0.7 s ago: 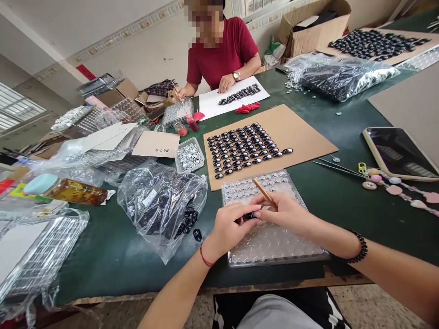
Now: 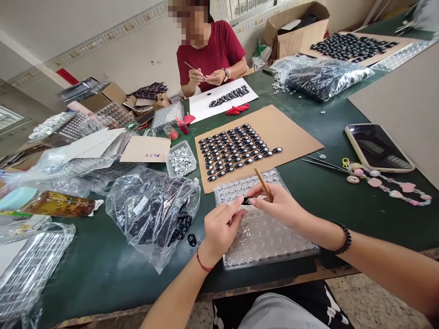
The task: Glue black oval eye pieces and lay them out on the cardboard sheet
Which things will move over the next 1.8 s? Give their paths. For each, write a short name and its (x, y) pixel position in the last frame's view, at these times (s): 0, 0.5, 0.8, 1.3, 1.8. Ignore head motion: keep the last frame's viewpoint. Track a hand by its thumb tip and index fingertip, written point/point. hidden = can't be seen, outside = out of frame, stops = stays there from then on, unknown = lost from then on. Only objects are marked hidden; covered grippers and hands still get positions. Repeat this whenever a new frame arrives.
wooden stick tool: (263, 185) (264, 184) (259, 195) (256, 205) (257, 209)
black oval eye piece: (246, 201) (245, 200) (243, 205) (243, 208) (242, 211)
left hand: (242, 211)/(244, 200) (243, 211)/(243, 207) (249, 214)/(237, 211) (245, 213)/(238, 216) (243, 213)/(237, 221)
right hand: (251, 199)/(248, 196) (252, 198)/(249, 196) (252, 206)/(248, 203) (251, 209)/(246, 208) (250, 212)/(246, 212)

